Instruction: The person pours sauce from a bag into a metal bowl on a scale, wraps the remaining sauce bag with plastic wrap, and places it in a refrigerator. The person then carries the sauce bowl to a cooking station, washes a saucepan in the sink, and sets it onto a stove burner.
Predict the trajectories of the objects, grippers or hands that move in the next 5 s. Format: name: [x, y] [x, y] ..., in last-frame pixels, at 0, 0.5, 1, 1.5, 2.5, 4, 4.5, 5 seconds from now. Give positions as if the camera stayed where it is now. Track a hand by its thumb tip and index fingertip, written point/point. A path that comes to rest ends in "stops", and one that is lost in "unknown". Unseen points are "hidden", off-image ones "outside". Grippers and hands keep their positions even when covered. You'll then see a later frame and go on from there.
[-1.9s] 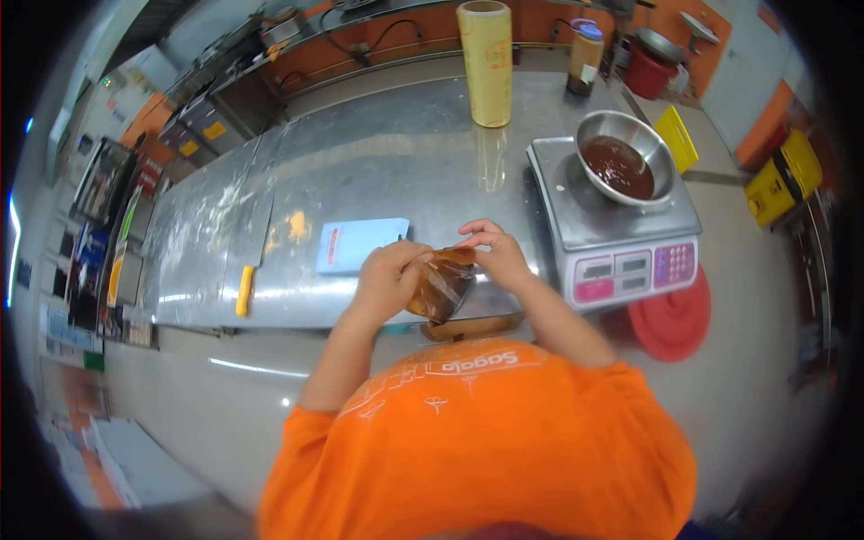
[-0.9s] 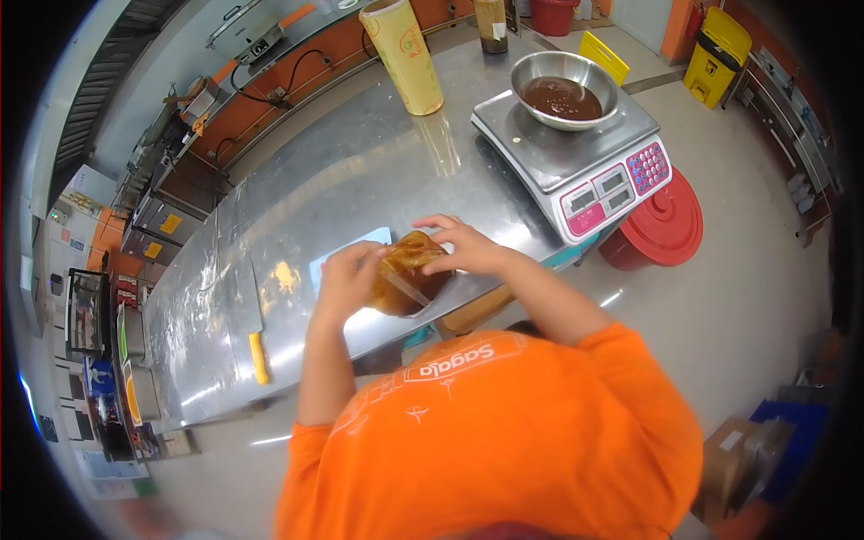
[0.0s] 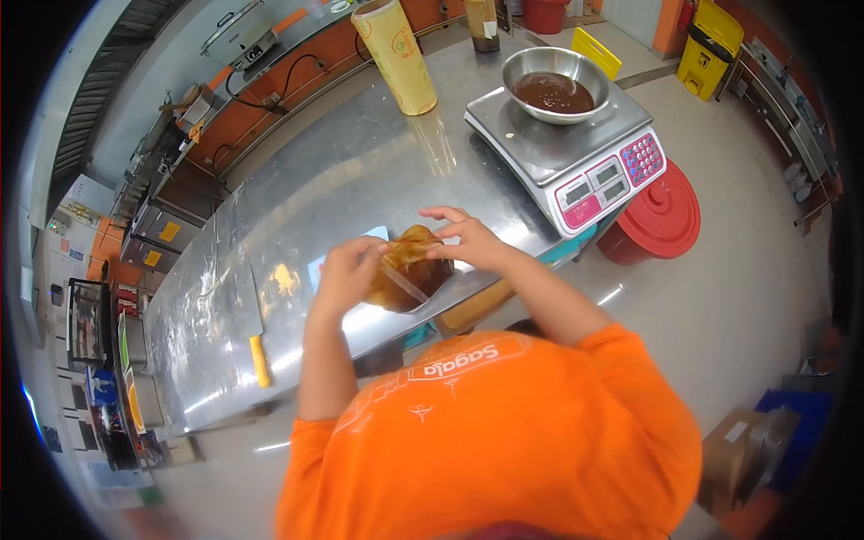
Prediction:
plastic bag of brown sauce: [409, 269] [396, 263] [375, 258] [387, 243] [408, 235] [333, 322] [330, 309] [373, 246]
yellow roll of plastic wrap: [397, 57] [397, 57] [397, 57] [397, 57] [397, 57] [413, 139] [460, 281] [447, 295]
left hand: [384, 249]/[384, 251] [369, 239]/[370, 239] [349, 220]/[354, 221] [354, 236]/[356, 223] [378, 218]/[386, 224] [316, 323]/[319, 323] [316, 306]/[314, 304] [360, 246]/[354, 242]
right hand: [432, 254]/[428, 248] [449, 245]/[451, 245] [394, 243]/[397, 235] [402, 283]/[382, 225] [397, 233]/[380, 192] [385, 91]/[411, 83] [528, 266]/[529, 252] [509, 275]/[506, 250]

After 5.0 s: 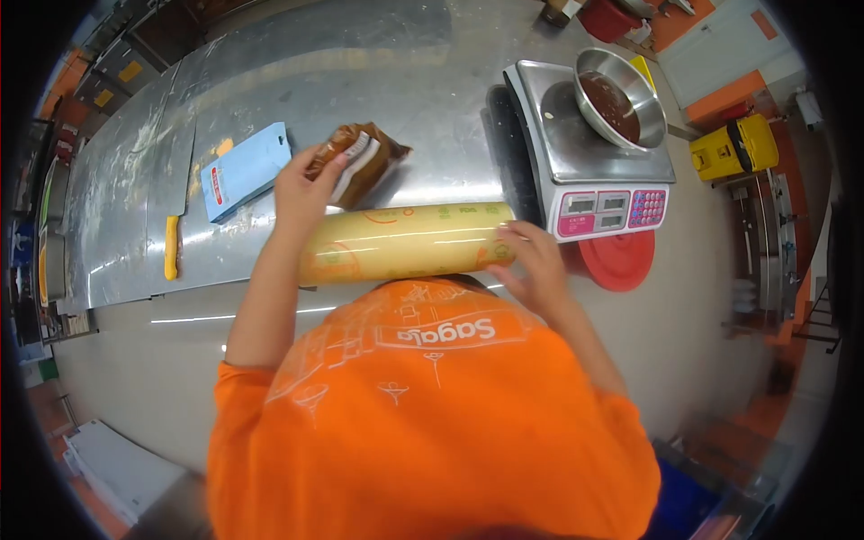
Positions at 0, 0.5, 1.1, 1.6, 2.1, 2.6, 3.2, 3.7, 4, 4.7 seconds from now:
plastic bag of brown sauce: [356, 163] [381, 176] [379, 177] [387, 179] [401, 189] [403, 191] [399, 191] [397, 188] [397, 178] [359, 194]
left hand: [342, 159]/[335, 149] [373, 173]/[365, 163] [374, 176]/[365, 164] [378, 181]/[378, 163] [375, 208]/[395, 204] [377, 225]/[395, 202] [368, 229]/[391, 204] [380, 234]/[388, 221] [381, 218]/[384, 211] [351, 234]/[348, 221]
right hand: [497, 263]/[508, 237] [404, 252]/[401, 238] [394, 242]/[395, 233] [400, 242]/[403, 234] [406, 254]/[408, 246] [407, 257]/[409, 250] [399, 249]/[403, 244] [404, 249]/[403, 234] [408, 240]/[402, 222] [406, 231]/[417, 217]

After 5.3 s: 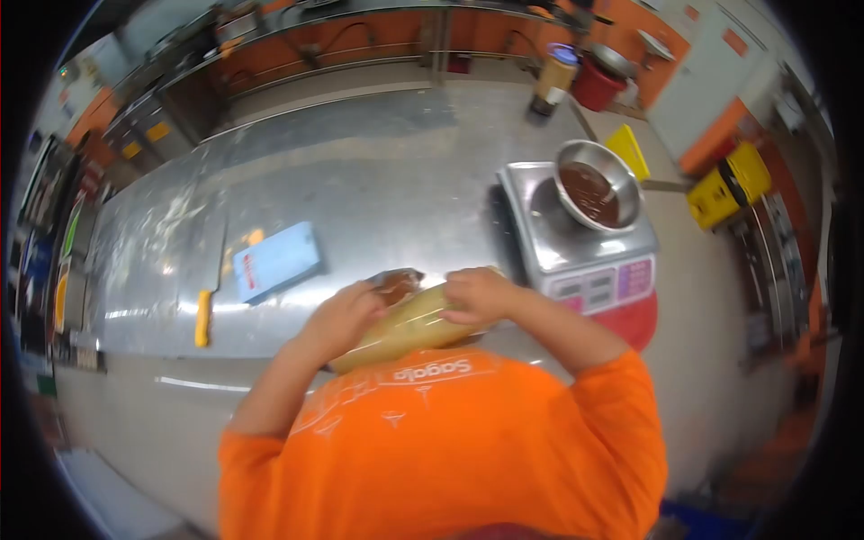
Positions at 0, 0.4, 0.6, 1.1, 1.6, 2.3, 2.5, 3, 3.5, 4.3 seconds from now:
plastic bag of brown sauce: [393, 286] [404, 284] [408, 283] [411, 279] [403, 279] [363, 286] [380, 245] [455, 260] [440, 260] [416, 249]
yellow roll of plastic wrap: [412, 324] [427, 317] [423, 323] [431, 312] [435, 304] [415, 300] [412, 303] [448, 306] [448, 306] [428, 298]
left hand: [379, 316]/[377, 309] [385, 314]/[383, 303] [390, 314]/[388, 303] [387, 309]/[385, 301] [377, 300]/[373, 296] [346, 260]/[342, 259] [380, 226]/[378, 222] [446, 263]/[445, 252] [422, 244]/[420, 246] [397, 301]/[396, 293]
right hand: [447, 311]/[465, 302] [482, 303]/[491, 297] [491, 300]/[494, 293] [488, 293]/[495, 286] [502, 299]/[525, 291] [451, 287]/[475, 278] [445, 288]/[472, 278] [431, 221]/[445, 216] [430, 227]/[433, 211] [434, 261]/[430, 254]

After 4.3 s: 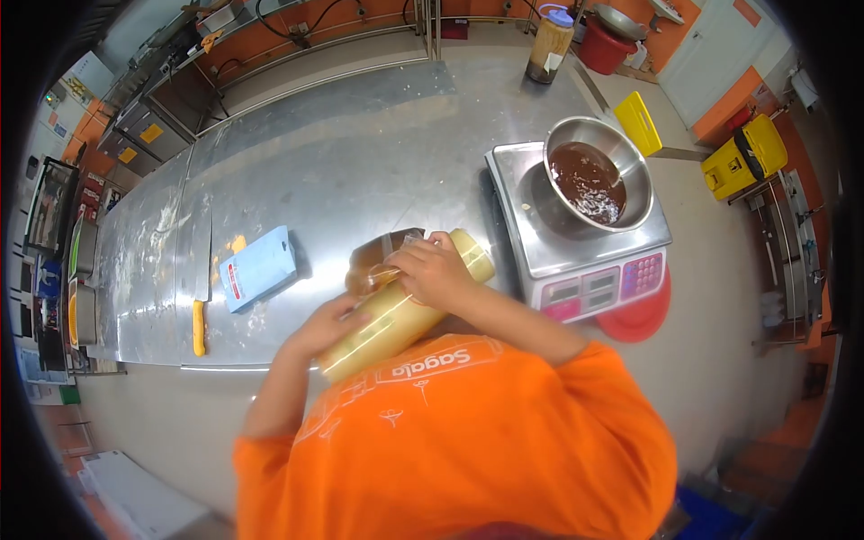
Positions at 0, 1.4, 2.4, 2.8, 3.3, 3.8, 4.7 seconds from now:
plastic bag of brown sauce: [382, 262] [395, 275] [391, 282] [397, 280] [402, 286] [408, 293] [393, 299]
yellow roll of plastic wrap: [402, 309] [410, 316] [405, 328] [408, 326] [404, 333] [407, 342] [388, 348]
left hand: [367, 316]/[370, 304] [341, 336]/[334, 335] [340, 336]/[338, 336] [336, 331]/[336, 334] [329, 329]/[330, 331] [336, 350]/[337, 350] [334, 354]/[332, 341]
right hand: [403, 273]/[397, 266] [429, 297]/[420, 287] [437, 292]/[421, 285] [445, 295]/[429, 288] [454, 301]/[434, 294] [461, 306]/[441, 296] [444, 310]/[422, 301]

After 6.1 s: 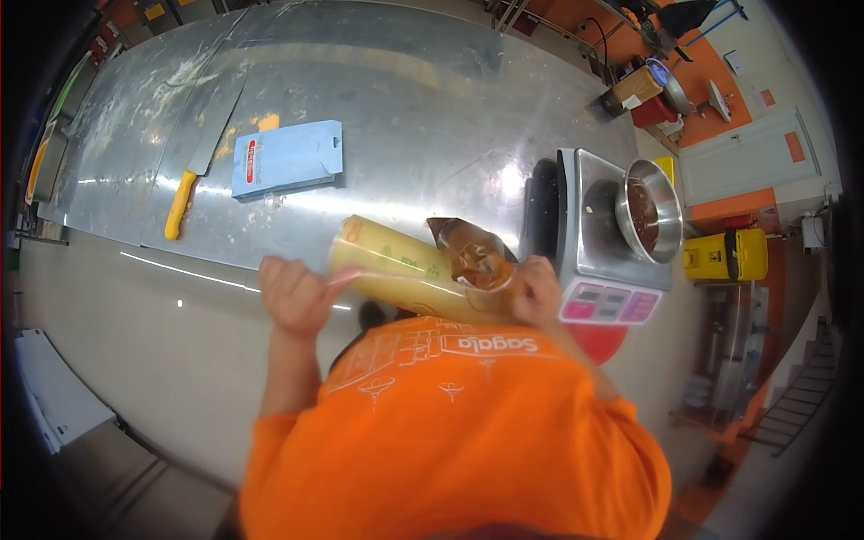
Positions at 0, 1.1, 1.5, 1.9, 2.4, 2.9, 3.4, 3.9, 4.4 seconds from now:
plastic bag of brown sauce: [474, 252] [520, 217] [520, 212] [543, 239] [530, 255] [528, 189] [457, 243] [485, 232] [478, 224]
yellow roll of plastic wrap: [425, 273] [454, 255] [454, 253] [447, 261] [443, 248] [451, 255] [406, 267] stops
left hand: [354, 273]/[320, 298] [373, 280]/[381, 258] [416, 236]/[415, 224] [406, 239]/[399, 234] [378, 249]/[356, 248] [455, 296]/[382, 321] [453, 175]/[454, 167] [470, 233]/[460, 188] [450, 211]/[445, 192]
right hand: [520, 284]/[514, 272] [552, 239]/[558, 220] [559, 235]/[559, 218] [573, 261]/[578, 247] [561, 274]/[564, 259] [553, 193]/[551, 175] [500, 239]/[484, 222] [499, 199]/[487, 190] [528, 215]/[522, 216]

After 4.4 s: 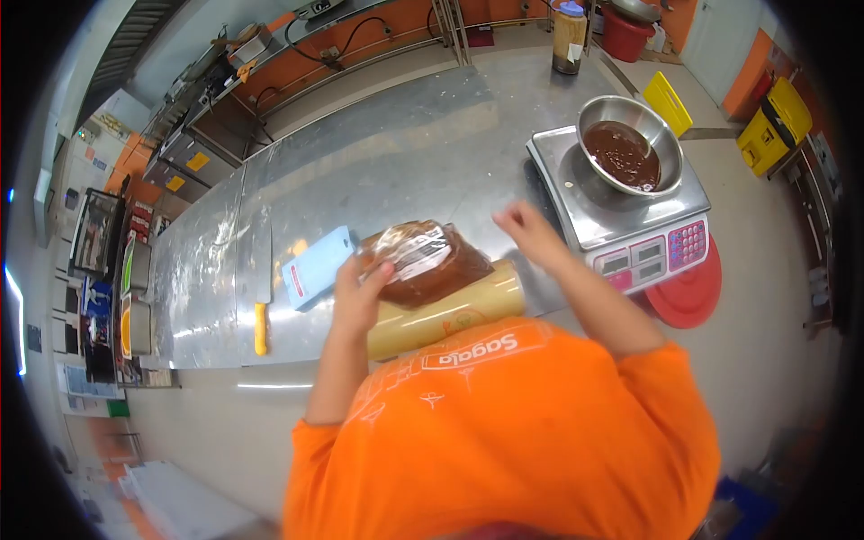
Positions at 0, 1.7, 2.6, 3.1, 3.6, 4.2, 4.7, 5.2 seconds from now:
plastic bag of brown sauce: [425, 263] [297, 200] [442, 262] [439, 277] [383, 277] [446, 265] [421, 264] [447, 276]
yellow roll of plastic wrap: [440, 313] [335, 304] [454, 303] [457, 310] [457, 310] [448, 300] [456, 253] [450, 264]
left hand: [390, 267]/[392, 252] [306, 250]/[315, 218] [422, 263]/[423, 248] [434, 298]/[428, 261] [404, 316]/[333, 273] [428, 274]/[423, 261] [394, 292]/[391, 275] [426, 291]/[417, 280]
right hand: [488, 229]/[496, 229] [499, 307]/[467, 248] [520, 276]/[520, 262] [449, 286]/[458, 266] [403, 293]/[422, 274] [532, 272]/[538, 263] [524, 236]/[517, 221] [525, 246]/[517, 227]

